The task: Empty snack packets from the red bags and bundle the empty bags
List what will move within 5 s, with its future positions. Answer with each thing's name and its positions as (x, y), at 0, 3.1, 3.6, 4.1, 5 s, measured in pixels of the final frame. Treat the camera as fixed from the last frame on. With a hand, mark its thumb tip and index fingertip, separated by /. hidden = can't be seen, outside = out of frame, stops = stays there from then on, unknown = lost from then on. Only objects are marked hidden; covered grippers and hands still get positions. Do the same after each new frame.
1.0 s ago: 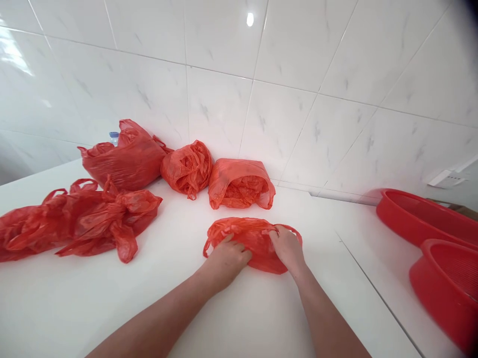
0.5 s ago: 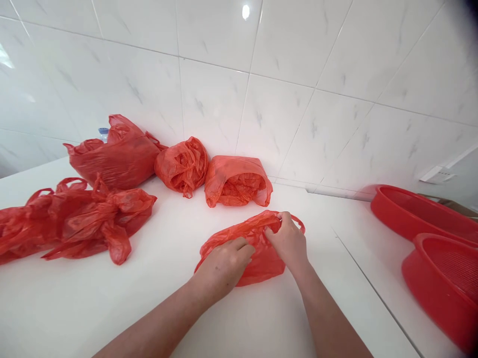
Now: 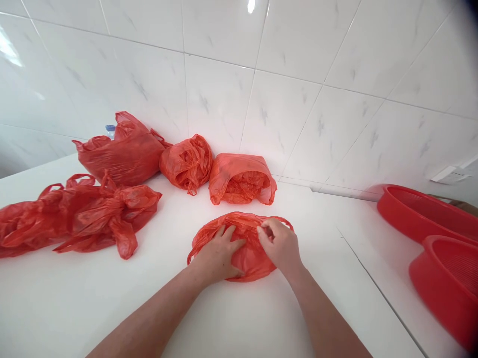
red plastic bag: (243, 247) (245, 253) (243, 255) (246, 258) (248, 257)
red snack packets with black lettering: hidden hidden hidden (391, 223) (231, 236)
left hand: (238, 274)/(246, 243) (214, 217)/(208, 211) (213, 232)/(211, 214) (211, 224)/(212, 222) (219, 225)/(216, 226)

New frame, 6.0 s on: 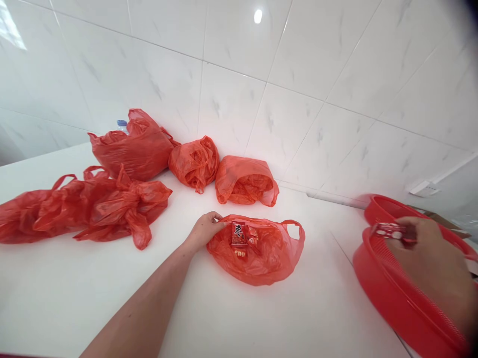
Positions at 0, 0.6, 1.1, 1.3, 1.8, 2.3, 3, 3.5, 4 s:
red snack packets with white dots: (393, 232) (243, 242) (242, 242) (241, 243) (239, 243) (252, 239) (266, 239) stops
left hand: (228, 222)/(223, 223) (228, 223)/(225, 224) (230, 225)/(226, 225) (230, 225)/(226, 225) (230, 225)/(227, 225) (233, 230)/(230, 226) (232, 230)/(229, 225) (232, 229)/(229, 224) (223, 231)/(224, 216)
right hand: (386, 237)/(391, 227) (256, 248)/(246, 226) (266, 249)/(259, 238) (269, 245)/(259, 237) (251, 240)/(240, 237) (261, 242)/(254, 238) (256, 248)/(253, 251) (254, 249)/(253, 242) (293, 227)/(295, 232)

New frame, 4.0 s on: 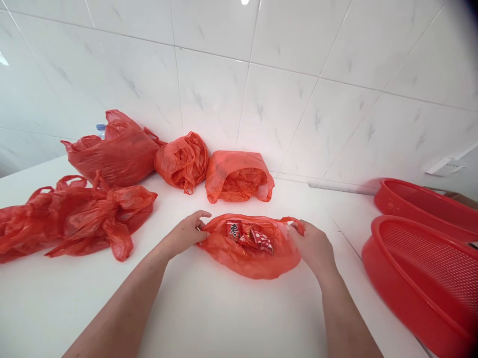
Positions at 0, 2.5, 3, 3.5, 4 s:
red plastic bag: (248, 247) (245, 259) (240, 262) (249, 275) (250, 270)
left hand: (210, 234)/(212, 217) (232, 226)/(232, 228) (234, 227)/(235, 230) (254, 250)/(254, 238) (244, 232)/(253, 227)

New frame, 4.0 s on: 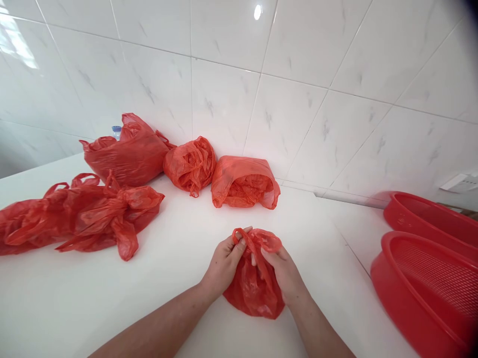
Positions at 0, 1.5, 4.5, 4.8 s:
red plastic bag: (254, 280) (263, 267) hidden hidden
left hand: (249, 240)/(258, 235) (249, 267)/(247, 282) outside unknown
right hand: (264, 242)/(254, 253) (284, 237)/(280, 234) unknown

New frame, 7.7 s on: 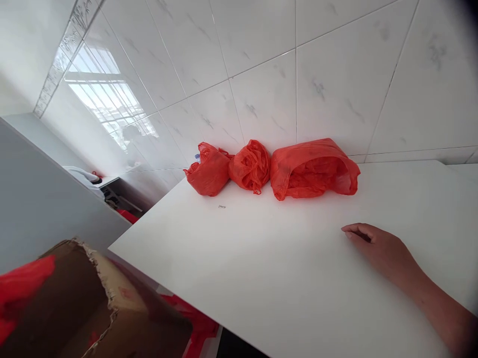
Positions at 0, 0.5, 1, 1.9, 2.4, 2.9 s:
empty red plastic bag: hidden hidden hidden hidden (342, 223) (356, 222)
right hand: (350, 235)/(345, 233) (350, 234)/(345, 234) (333, 227)/(329, 216) (314, 189)/(308, 188) (373, 238)/(364, 231) (420, 222)/(407, 208)

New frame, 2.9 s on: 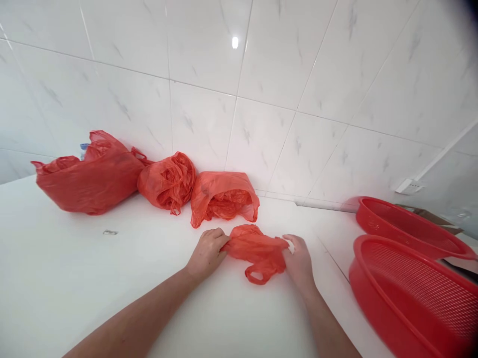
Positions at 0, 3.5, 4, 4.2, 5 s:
empty red plastic bag: (256, 251) (235, 279) (236, 271) (234, 268) (236, 257)
right hand: (288, 249)/(283, 238) (239, 271)/(233, 270) (258, 273)/(257, 250) (258, 267)/(258, 249) (266, 250)/(267, 234)

